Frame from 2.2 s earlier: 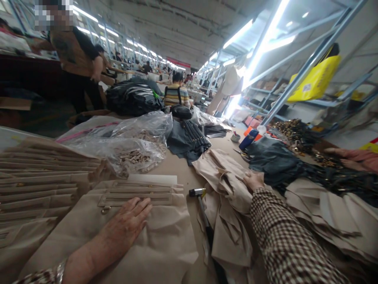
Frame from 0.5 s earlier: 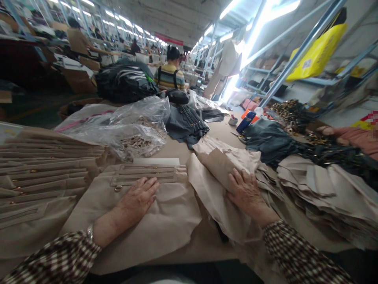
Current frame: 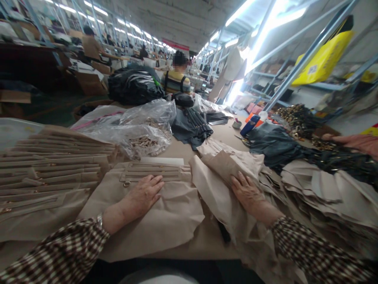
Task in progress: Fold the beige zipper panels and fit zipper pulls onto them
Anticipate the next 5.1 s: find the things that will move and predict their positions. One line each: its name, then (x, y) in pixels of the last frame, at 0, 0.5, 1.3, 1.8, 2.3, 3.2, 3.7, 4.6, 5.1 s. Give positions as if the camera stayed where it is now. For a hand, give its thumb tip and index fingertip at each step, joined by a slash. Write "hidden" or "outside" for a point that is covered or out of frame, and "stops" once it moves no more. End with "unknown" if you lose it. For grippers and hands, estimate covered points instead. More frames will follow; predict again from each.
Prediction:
beige zipper panel: (221, 189) (217, 173) (193, 157) (189, 182) (197, 173) (156, 222) (148, 220) (157, 214) (157, 214)
beige zipper panel: hidden hidden hidden hidden hidden (228, 163) (228, 163) (240, 166) (265, 155)
left hand: (158, 192)/(164, 184) (182, 194)/(186, 181) (180, 149)/(179, 147) (182, 170)/(180, 171) (168, 184)/(177, 169) (140, 180)/(136, 181) (146, 177)/(147, 180) (154, 191)/(160, 186) (154, 190)/(161, 186)
right hand: (240, 189)/(229, 186) (244, 171)/(244, 174) (221, 181)/(214, 178) (209, 174)/(205, 169) (221, 168)/(219, 176) (175, 177)/(178, 182) (178, 178)/(177, 181) (248, 169)/(248, 174) (291, 138)/(274, 138)

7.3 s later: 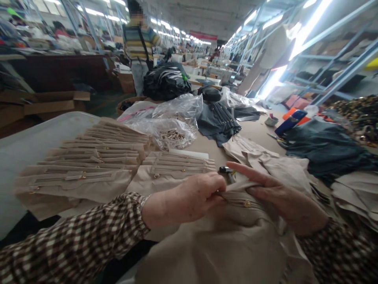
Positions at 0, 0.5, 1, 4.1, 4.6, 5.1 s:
beige zipper panel: (219, 241) (212, 245) (176, 210) hidden hidden hidden
beige zipper panel: hidden hidden hidden (219, 234) (142, 215) (169, 197)
left hand: (221, 198)/(222, 195) (199, 214)/(202, 218) (176, 173)/(169, 175) (183, 203)/(181, 218) (169, 177)/(163, 180) (177, 183)/(179, 181)
right hand: (244, 189)/(227, 167) (226, 220)/(216, 211) (197, 174)/(203, 181) unknown

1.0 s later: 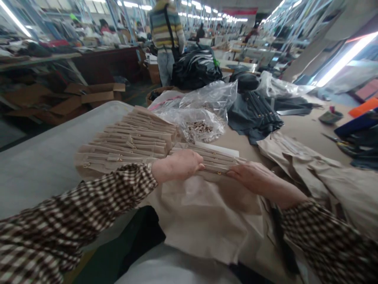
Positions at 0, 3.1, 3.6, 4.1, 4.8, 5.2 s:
beige zipper panel: hidden (301, 283) (190, 228) (211, 202) (213, 245) (213, 245)
beige zipper panel: hidden hidden hidden (336, 186) (330, 182) (345, 183)
left hand: (204, 169)/(196, 170) (241, 221)/(238, 242) (197, 171)/(189, 173) (204, 179)/(205, 176) (202, 202)/(217, 190) (204, 201)/(217, 189)

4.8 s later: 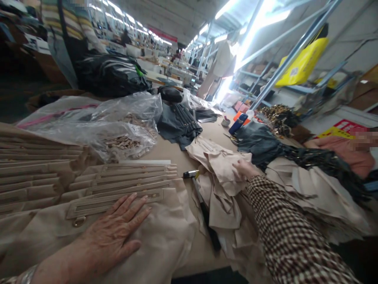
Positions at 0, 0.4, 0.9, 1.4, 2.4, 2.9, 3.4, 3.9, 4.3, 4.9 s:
beige zipper panel: (227, 168) (231, 167) (153, 207) (162, 210) (101, 256) (133, 184) hidden outside (140, 239) (155, 225)
beige zipper panel: hidden hidden (226, 163) (226, 163) (226, 163) (226, 163) (226, 163) (226, 163) (226, 163) (209, 154)
left hand: (132, 237)/(150, 211) (134, 234)/(149, 211) (170, 173)/(171, 176) (166, 177)/(175, 175) unknown
right hand: (230, 161)/(233, 162) (242, 154)/(242, 158) (170, 207)/(165, 208) (191, 168)/(183, 168) (179, 167)/(177, 169) (215, 140)/(217, 147) (143, 264)/(152, 235) (159, 197)/(166, 202) (173, 178)/(176, 181) (212, 147)/(214, 147)

